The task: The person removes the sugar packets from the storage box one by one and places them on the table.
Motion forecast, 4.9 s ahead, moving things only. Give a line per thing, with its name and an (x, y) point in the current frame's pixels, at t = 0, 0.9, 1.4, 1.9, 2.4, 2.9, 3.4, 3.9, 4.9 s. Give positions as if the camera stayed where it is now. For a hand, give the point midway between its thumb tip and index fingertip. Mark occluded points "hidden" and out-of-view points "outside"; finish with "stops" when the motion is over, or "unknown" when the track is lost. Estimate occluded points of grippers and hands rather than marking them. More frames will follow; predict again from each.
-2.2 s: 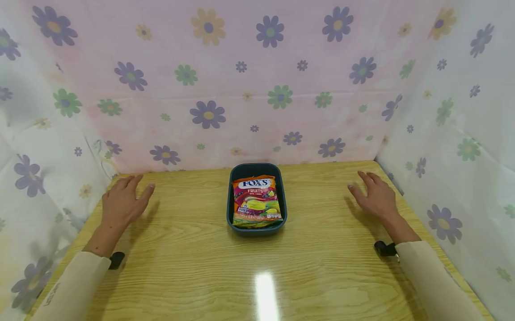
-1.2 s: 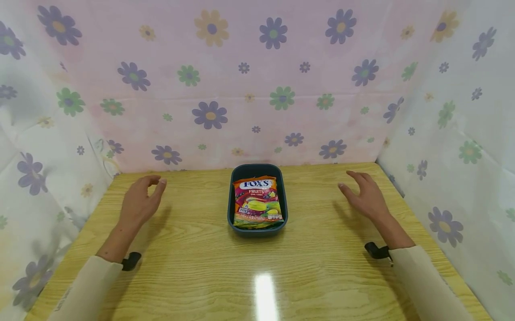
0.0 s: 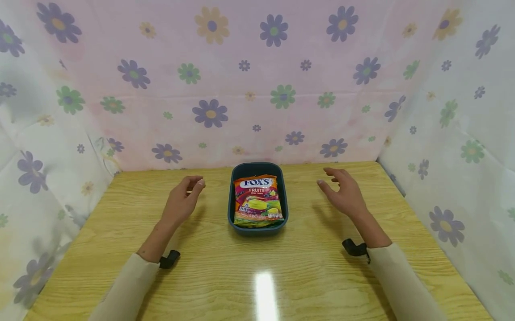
left hand: (198, 180) (223, 181) (226, 182) (228, 185) stops
right hand: (316, 176) (293, 177) (279, 179) (269, 181) (268, 178) (263, 176) stops

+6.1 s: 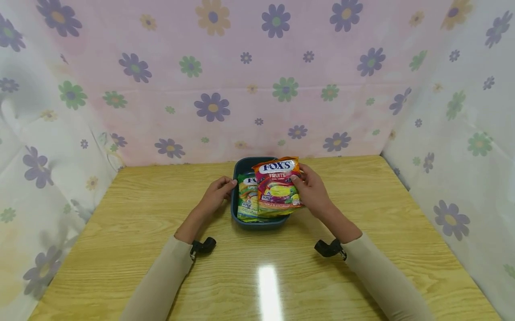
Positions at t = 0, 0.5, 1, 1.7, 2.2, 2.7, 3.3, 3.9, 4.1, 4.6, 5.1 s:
red Fox's Fruits candy packet: (278, 185) (290, 180) (301, 176) (314, 176) (311, 179) stops
right hand: (288, 168) (299, 164) (310, 161) (324, 161) (321, 166) (321, 166) (320, 170) (315, 167) (310, 166) (296, 165) (282, 166)

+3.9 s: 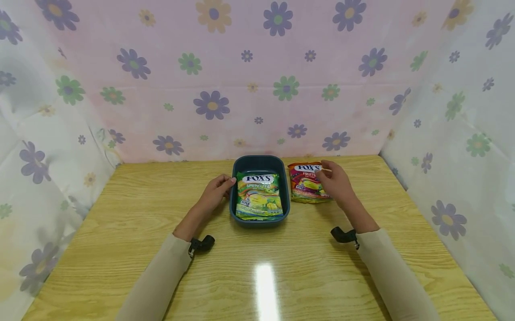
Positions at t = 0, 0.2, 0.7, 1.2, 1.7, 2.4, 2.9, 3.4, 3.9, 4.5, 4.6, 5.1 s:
right hand: (314, 166) (309, 166) (295, 165) (282, 166) (271, 170) (260, 175) (262, 176) (266, 172) (267, 176) stops

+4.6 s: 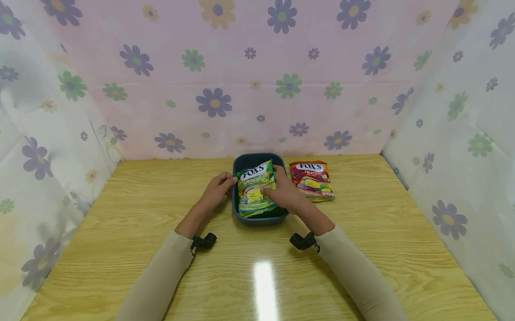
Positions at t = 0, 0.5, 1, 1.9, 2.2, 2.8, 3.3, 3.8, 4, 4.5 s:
green Fox's candy packet: (259, 188) (260, 186) (265, 181) (279, 180) (286, 180) (301, 179) (313, 177) (321, 176) (324, 175) (327, 177)
right hand: (263, 177) (264, 174) (273, 170) (291, 171) (298, 172) (313, 170) (325, 170) (334, 168) (337, 168) (338, 169)

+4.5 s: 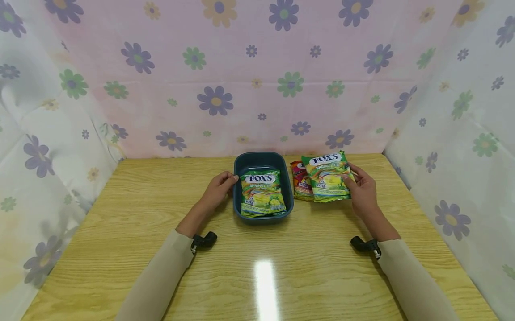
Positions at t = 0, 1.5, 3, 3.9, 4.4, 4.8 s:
green Fox's candy packet: (328, 177) (346, 176) (355, 178) stops
right hand: (340, 168) (358, 170) (366, 172) (372, 168) (354, 163) (338, 162)

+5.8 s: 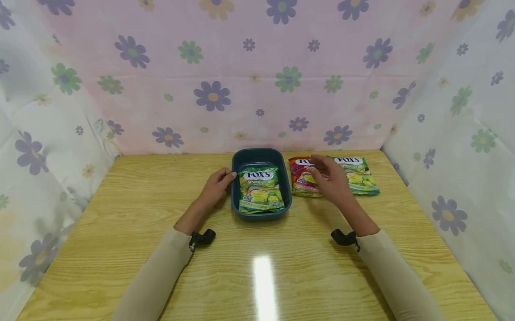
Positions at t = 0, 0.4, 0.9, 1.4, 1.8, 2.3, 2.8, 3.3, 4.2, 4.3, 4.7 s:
right hand: (306, 163) (295, 165) (281, 166) (269, 168) (261, 165) (257, 165) (258, 166) (261, 169) stops

